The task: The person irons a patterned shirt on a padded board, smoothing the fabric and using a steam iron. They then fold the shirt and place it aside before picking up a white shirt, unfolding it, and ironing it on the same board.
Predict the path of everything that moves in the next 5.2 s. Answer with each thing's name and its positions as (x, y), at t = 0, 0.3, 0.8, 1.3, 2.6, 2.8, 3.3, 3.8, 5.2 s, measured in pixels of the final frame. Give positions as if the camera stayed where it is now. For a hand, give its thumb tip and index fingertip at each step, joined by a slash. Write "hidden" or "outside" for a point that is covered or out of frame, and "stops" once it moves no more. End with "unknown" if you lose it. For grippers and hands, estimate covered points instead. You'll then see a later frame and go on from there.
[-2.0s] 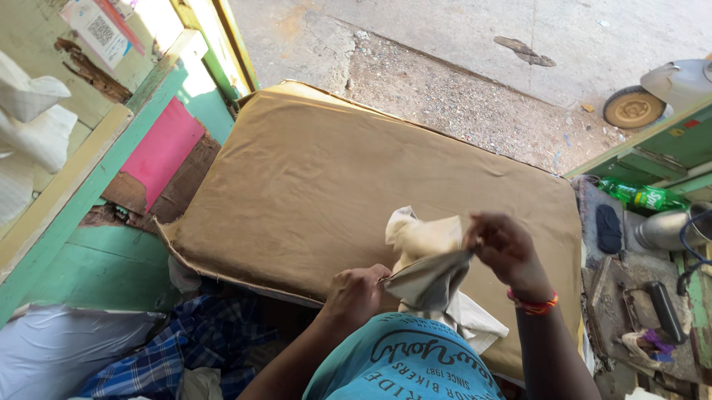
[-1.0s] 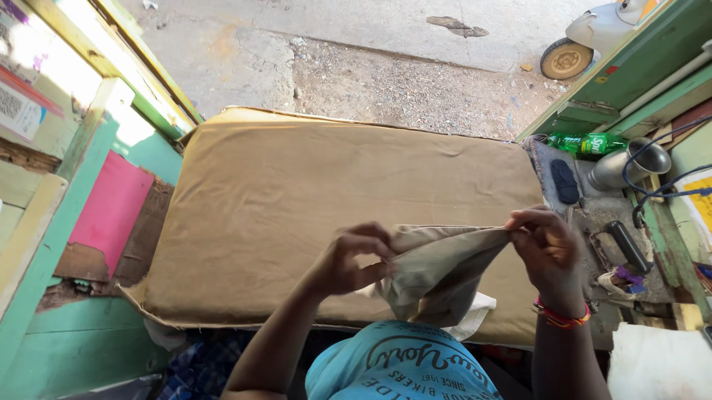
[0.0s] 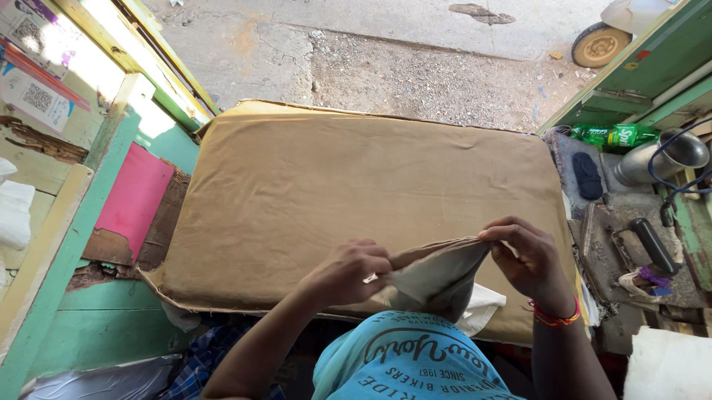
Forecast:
off-white T-shirt: (439, 278) (434, 252) (421, 263) (434, 239) (505, 218) (417, 194) (350, 103) (369, 205) (371, 206)
left hand: (390, 286)/(383, 279) (376, 237)/(367, 234) (434, 211)/(427, 196) (372, 290)/(370, 277) (334, 205)/(333, 196) (284, 103)/(291, 90) (281, 137)/(264, 142) (394, 297)/(386, 290) (444, 277)/(437, 259)
right hand: (493, 244)/(484, 236) (492, 225)/(492, 219) (436, 212)/(434, 191) (490, 188)/(485, 178) outside (577, 86)/(570, 89) (513, 53)/(497, 69) (474, 216)/(465, 211) (467, 210)/(473, 216)

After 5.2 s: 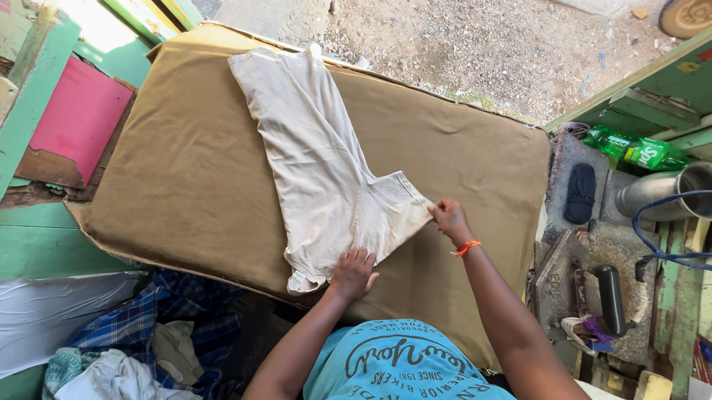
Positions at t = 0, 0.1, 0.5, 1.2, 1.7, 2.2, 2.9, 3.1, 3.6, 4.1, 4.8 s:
off-white T-shirt: (323, 178) (324, 178) (328, 181) (323, 178) (320, 177) (322, 177) (332, 173) (329, 180) (339, 177) (323, 171) (321, 163)
heavy metal iron with black handle: (590, 298) (590, 298) (590, 298) (590, 298) (590, 298) (590, 298) (590, 298) (590, 298) (593, 292) (496, 256) (393, 229)
left hand: (375, 276)/(372, 257) (376, 269)/(374, 257) (373, 275)/(371, 271) (400, 268)/(406, 237) (394, 289)/(413, 260) (398, 265)/(408, 253) (415, 245)/(420, 214) (402, 302)/(421, 277) (418, 303)/(426, 274) (342, 264)/(339, 263) (340, 197)/(344, 189)
right hand: (428, 206)/(435, 214) (431, 204)/(437, 209) (440, 219)/(448, 223) (403, 178)/(410, 175) (409, 211)/(424, 216) (419, 217)/(422, 205) (423, 260)/(439, 232) (433, 257)/(448, 230) (593, 277)/(612, 287) (504, 239)/(504, 247) (401, 214)/(411, 221)

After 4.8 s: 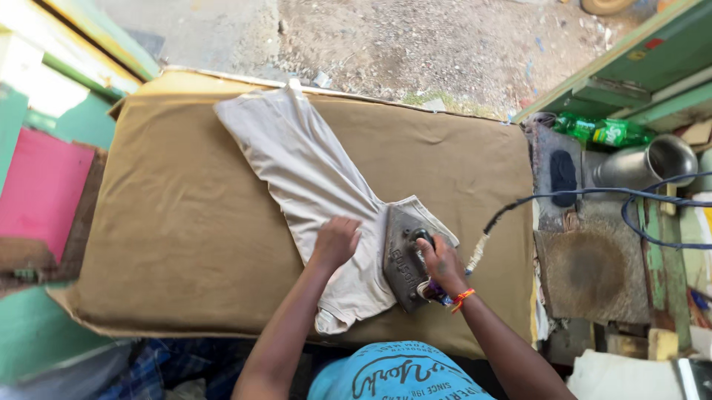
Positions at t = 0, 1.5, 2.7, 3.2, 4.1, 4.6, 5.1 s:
off-white T-shirt: (323, 200) (321, 215) (330, 215) (343, 212) (336, 218) (334, 219) (323, 223)
heavy metal iron with black handle: (414, 256) (406, 235) (402, 284) (370, 299) (443, 247) (501, 252) (508, 264)
left hand: (357, 235)/(358, 226) (313, 254)/(310, 258) (345, 344)/(348, 327) (326, 338)/(327, 332) (370, 334)/(371, 320) (357, 328)/(361, 316) (310, 336)/(312, 328)
right hand: (422, 241)/(430, 245) (412, 211)/(412, 196) (394, 299)/(397, 276) (366, 302)/(362, 266) (438, 239)/(429, 217) (516, 241)/(527, 221) (415, 269)/(406, 261)

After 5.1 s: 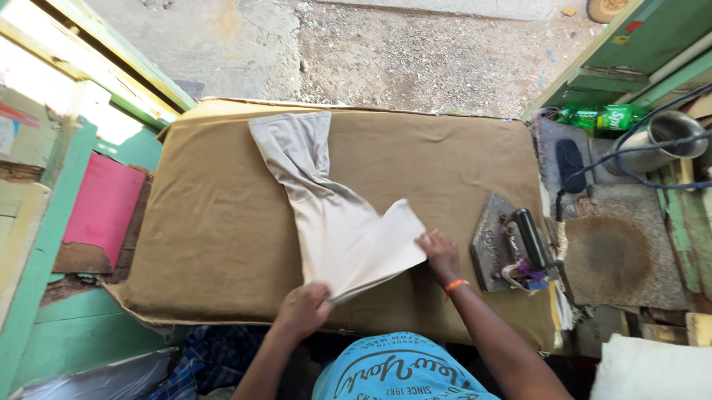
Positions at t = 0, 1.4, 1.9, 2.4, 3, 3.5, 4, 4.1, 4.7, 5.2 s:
off-white T-shirt: (334, 217) (340, 218) (344, 223) (336, 211) (336, 211) (336, 211) (318, 203) (336, 213) (343, 221) (340, 217)
heavy metal iron with black handle: (512, 244) (512, 244) (512, 244) (505, 239) (391, 269) (402, 265) (404, 236) (406, 228) (404, 193) (402, 174)
left hand: (322, 308)/(324, 301) (381, 269)/(381, 278) (384, 278)/(383, 287) (382, 311)/(383, 321) (334, 259)/(331, 250) (378, 213)/(389, 204) (375, 184)/(395, 172) (364, 175)/(383, 157) (372, 157)/(389, 149) (308, 214)/(303, 221)
right hand: (421, 251)/(412, 245) (390, 244)/(391, 223) (414, 243)/(422, 215) (509, 213)/(511, 228) (383, 255)/(390, 263) (398, 251)/(403, 263) (405, 228)/(414, 232) (404, 218)/(413, 223) (399, 188)/(413, 184) (400, 172)/(408, 165)

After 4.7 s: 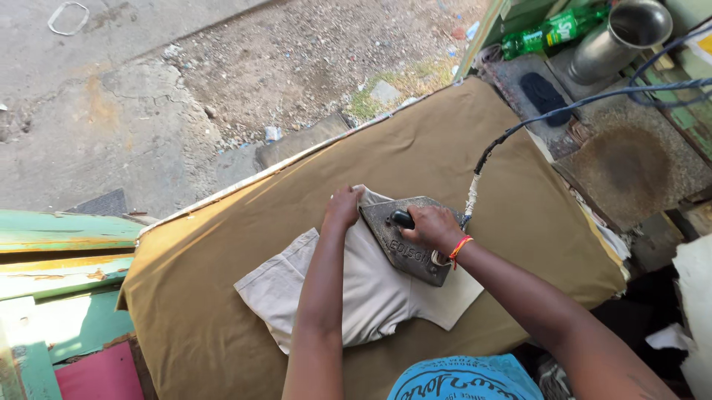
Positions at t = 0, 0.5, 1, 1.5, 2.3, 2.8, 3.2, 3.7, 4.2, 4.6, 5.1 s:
off-white T-shirt: (356, 278) (351, 275) (352, 289) (357, 289) (367, 278) (367, 284) (362, 282) (362, 282) (365, 289) (352, 299) (352, 299)
heavy metal iron with black handle: (409, 233) (396, 216) (393, 232) (408, 238) (501, 267) (575, 218) (592, 220) (592, 220) (592, 220) (592, 220) (566, 228)
left hand: (350, 203)/(362, 186) (321, 296)/(319, 304) (334, 347)/(324, 337) (466, 354)/(462, 347) (429, 327)/(426, 320) (425, 331)/(425, 328) (421, 322)/(418, 323) (417, 312)/(413, 314) (430, 316)/(427, 317) (473, 292)/(467, 275) (441, 342)/(448, 346)
right hand: (403, 232)/(413, 219) (393, 214)/(396, 200) (385, 229)/(383, 207) (392, 222)/(382, 213) (481, 261)/(459, 245) (561, 196)/(546, 179) (510, 222)/(506, 214) (472, 270)/(469, 269) (396, 197)/(393, 197) (409, 199)/(408, 193) (546, 198)/(560, 198)

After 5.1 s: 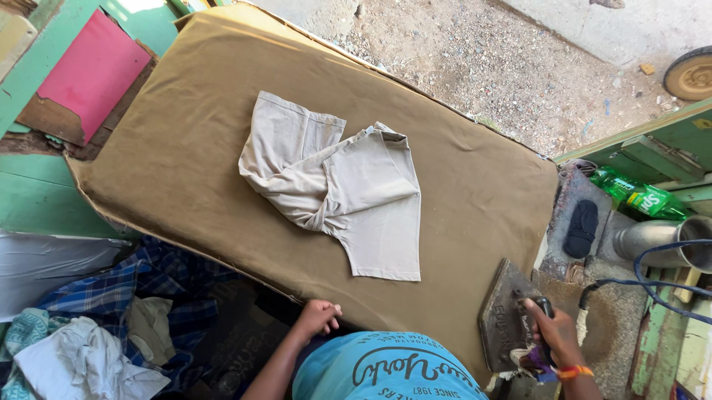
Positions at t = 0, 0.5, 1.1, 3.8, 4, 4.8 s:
off-white T-shirt: (343, 189) (343, 189) (343, 189) (341, 186) (329, 204) (322, 207)
heavy metal iron with black handle: (521, 322) (413, 261) (392, 244) (536, 347) stops
left hand: (344, 307)/(344, 316) (336, 300)/(337, 312) (338, 312)/(330, 322) (85, 185)/(98, 181) (212, 269)/(256, 277) (284, 281)/(275, 274)
right hand: (527, 299)/(534, 312) (400, 254)/(415, 259) (382, 242)/(397, 238) (452, 92)/(460, 63) (399, 206)/(401, 200) (436, 283)/(443, 275)

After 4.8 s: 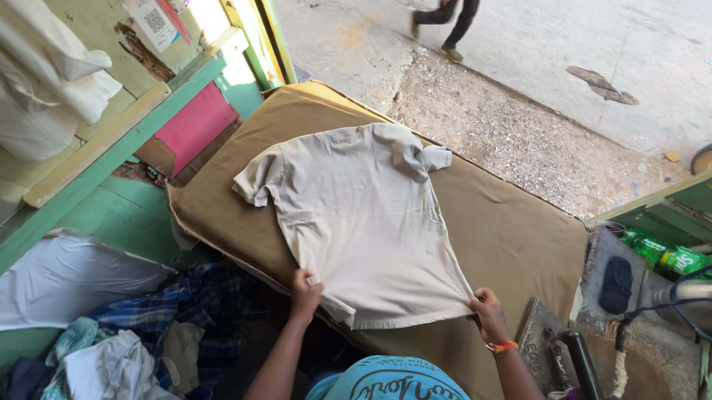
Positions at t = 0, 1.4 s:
off-white T-shirt: (362, 222) (354, 205)
left hand: (323, 280)/(315, 273) (307, 305)/(307, 302)

